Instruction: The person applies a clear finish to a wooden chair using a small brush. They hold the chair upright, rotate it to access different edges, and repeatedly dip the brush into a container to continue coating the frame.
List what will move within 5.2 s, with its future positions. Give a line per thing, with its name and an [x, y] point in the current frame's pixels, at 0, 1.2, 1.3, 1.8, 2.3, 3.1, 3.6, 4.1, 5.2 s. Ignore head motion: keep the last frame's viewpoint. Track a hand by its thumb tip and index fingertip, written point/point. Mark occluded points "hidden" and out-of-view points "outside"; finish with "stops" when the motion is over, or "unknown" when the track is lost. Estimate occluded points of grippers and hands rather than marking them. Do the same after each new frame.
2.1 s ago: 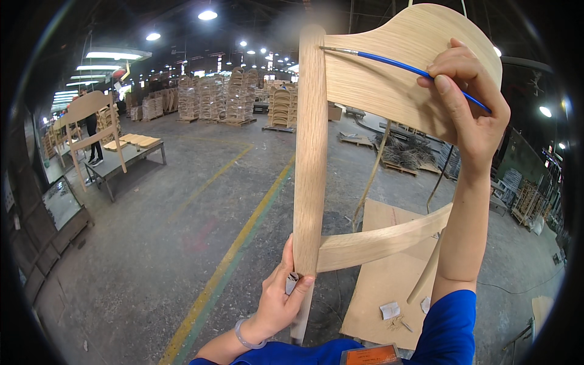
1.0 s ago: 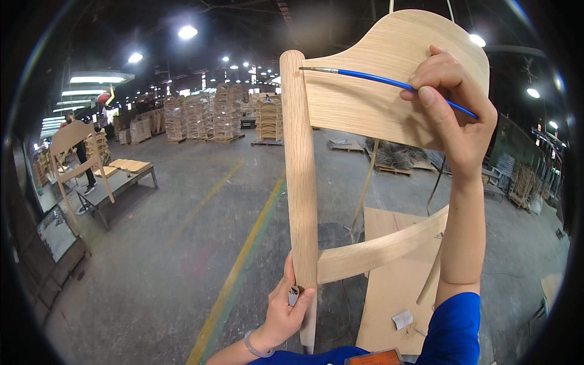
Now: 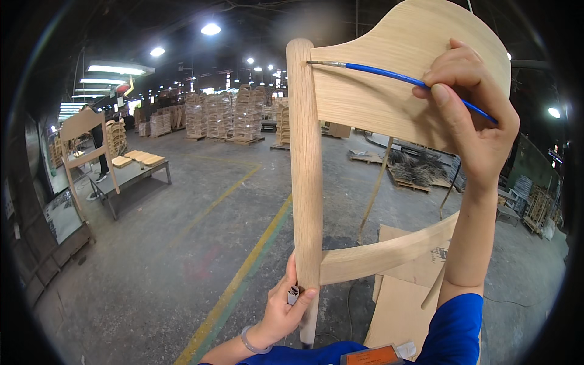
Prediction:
small blue paintbrush: [406, 79] [381, 75] [378, 76] [364, 71] [355, 68] [301, 289] outside hidden hidden
wooden chair back frame: [392, 105] [374, 100] [371, 99] [361, 97] [353, 94] [339, 99] [344, 98] hidden hidden
small grey tube container: [293, 295] [288, 292] [287, 291] [281, 292] [274, 290] [240, 234] outside hidden hidden
left hand: [315, 289]/[293, 254] [308, 285]/[286, 252] [307, 285]/[285, 251] [298, 285]/[274, 249] [294, 284]/[271, 250] [252, 228]/[241, 203] [201, 223]/[198, 205] unknown
right hand: [436, 87]/[431, 84] [413, 84]/[411, 80] [409, 84]/[407, 80] [397, 79]/[394, 75] [390, 74]/[384, 68] [321, 302]/[318, 299] outside unknown

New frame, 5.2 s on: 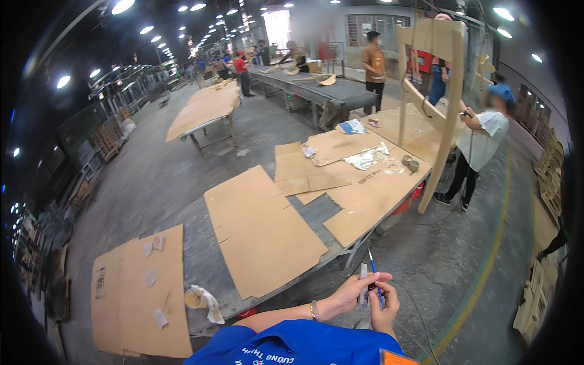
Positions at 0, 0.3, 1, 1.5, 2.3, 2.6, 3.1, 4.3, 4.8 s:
small blue paintbrush: [376, 276] [424, 260] [492, 150] [458, 46] [415, 30] [415, 29] [408, 29] [397, 26] [395, 24]
wooden chair back frame: [433, 68] [433, 68] [417, 49] [382, 39] [385, 41] [390, 42] [388, 41] [377, 39] [373, 38]
small grey tube container: [363, 283] [407, 269] [418, 158] [366, 156] [368, 154] [375, 157] [374, 158] stops
left hand: [377, 273]/[387, 277] [419, 260]/[426, 264] [430, 157]/[418, 136] [382, 150]/[369, 138] [383, 147]/[372, 140] [390, 150]/[380, 142] [388, 151]/[379, 142] [386, 151]/[375, 143] unknown
right hand: [373, 292]/[375, 284] [425, 272]/[424, 264] [499, 169]/[498, 158] [480, 65]/[474, 57] [431, 35]/[426, 30] [434, 35]/[428, 30] [429, 35]/[422, 29] [417, 31]/[410, 26] [416, 28]/[408, 23]

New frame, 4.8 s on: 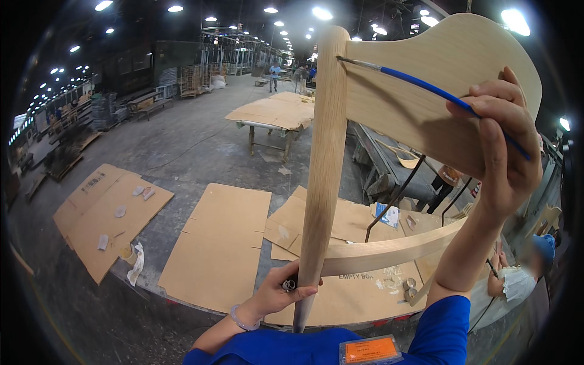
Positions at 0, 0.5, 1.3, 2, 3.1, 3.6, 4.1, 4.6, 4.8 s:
small blue paintbrush: [440, 92] [433, 86] [419, 81] [410, 74] [372, 66] [362, 64] [347, 58] [331, 51] [315, 46]
wooden chair back frame: [426, 120] [419, 116] [407, 113] [399, 109] [381, 105] [373, 101] [364, 97] [354, 95] [348, 93]
small grey tube container: [289, 285] [284, 286] [275, 289] [268, 293] [258, 294] [255, 294] [250, 295] [242, 298] [237, 300]
right hand: [488, 121]/[473, 99] [483, 112]/[468, 90] [479, 109]/[459, 87] [472, 105]/[452, 82] [446, 94]/[422, 72] [436, 86]/[413, 64] [426, 78]/[398, 54] [416, 69]/[387, 50] [409, 66]/[378, 43]

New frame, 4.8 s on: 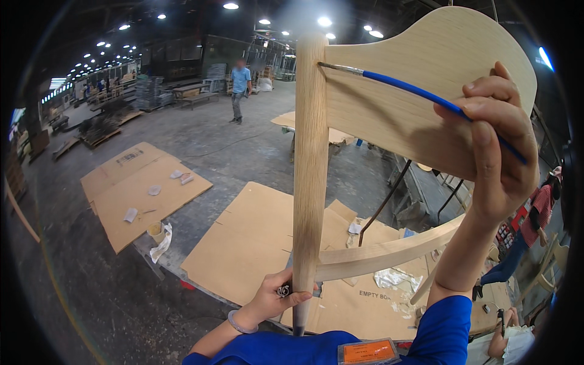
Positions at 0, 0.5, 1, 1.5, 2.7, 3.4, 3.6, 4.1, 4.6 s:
small blue paintbrush: [427, 95] [411, 85] [389, 73] [365, 67] [521, 129] [473, 155] [474, 167] [479, 156] [472, 142]
wooden chair back frame: [413, 122] [402, 116] [386, 108] [372, 103] [315, 88] [289, 71] [284, 68] [289, 67] [279, 64]
small grey tube container: [283, 291] [272, 293] [260, 294] [250, 294] [197, 260] [308, 246] [317, 234] [315, 241] [315, 247]
left hand: [312, 296]/[312, 276] [301, 297]/[301, 274] [288, 297]/[287, 276] [279, 297]/[278, 272] [217, 256]/[221, 245] [313, 226]/[319, 199] [322, 223]/[326, 200] [324, 233]/[325, 215] [322, 237]/[322, 219]
right hand: [478, 124]/[465, 105] [467, 114]/[452, 94] [448, 101]/[434, 83] [430, 93]/[413, 74] [497, 177]/[510, 137] [479, 198]/[475, 163] [483, 197]/[478, 175] [486, 171]/[488, 162] [479, 153]/[478, 148]

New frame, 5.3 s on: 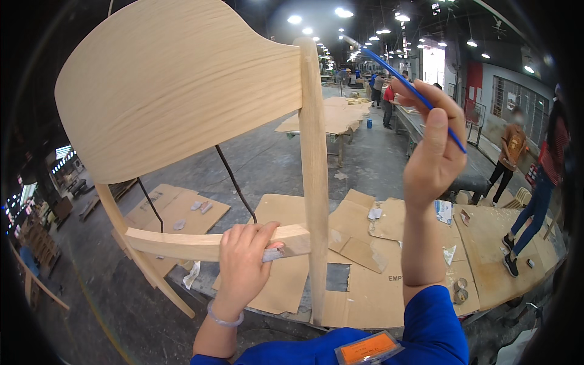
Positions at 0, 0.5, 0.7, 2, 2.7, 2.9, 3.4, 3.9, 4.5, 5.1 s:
small blue paintbrush: [412, 89] [356, 121] [349, 121] [310, 117] [302, 118] [297, 117] [290, 114] [284, 114] [275, 114] [265, 117]
wooden chair back frame: [187, 109] [187, 108] [186, 107] [180, 117] [176, 119] [174, 120] [170, 122] [169, 124] [165, 125] [162, 127]
small grey tube container: [273, 254] [279, 243] [275, 246] [265, 230] [260, 229] [258, 228] [255, 227] [251, 226] [246, 223] [241, 222]
left hand: [278, 243]/[276, 225] [281, 233]/[277, 215] [275, 234]/[272, 218] [263, 219]/[259, 203] [259, 218]/[254, 202] [257, 217]/[252, 201] [254, 216]/[248, 201] [249, 215]/[245, 200] [245, 213]/[240, 199] [240, 212]/[235, 199]
right hand: [432, 106]/[419, 87] [366, 134]/[366, 123] [362, 139]/[358, 126] [323, 131]/[319, 121] [314, 129]/[310, 120] [308, 128]/[305, 120] [301, 126]/[298, 117] [296, 126]/[293, 117] [283, 122]/[281, 116] [273, 125]/[272, 119]

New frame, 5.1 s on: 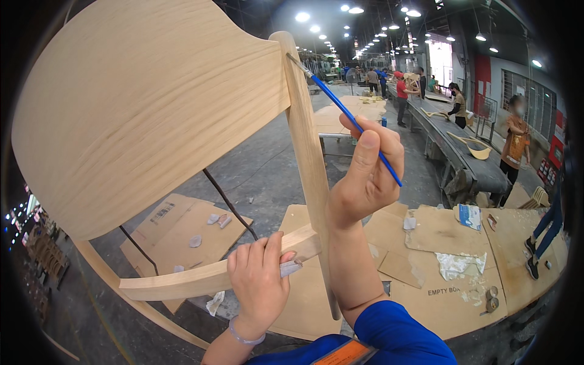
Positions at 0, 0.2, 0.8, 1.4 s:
small blue paintbrush: [349, 115] [348, 115] [329, 120] [320, 124]
wooden chair back frame: [161, 130] [160, 129] [156, 137] [153, 139]
small grey tube container: [290, 267] [288, 267] [281, 265] [275, 264]
left hand: [286, 253]/[279, 234] [284, 253]/[277, 234] [276, 250]/[269, 233] [271, 251]/[263, 234]
right hand: [364, 129]/[361, 118] [363, 130]/[359, 119] [342, 130]/[339, 120] [331, 134]/[327, 124]

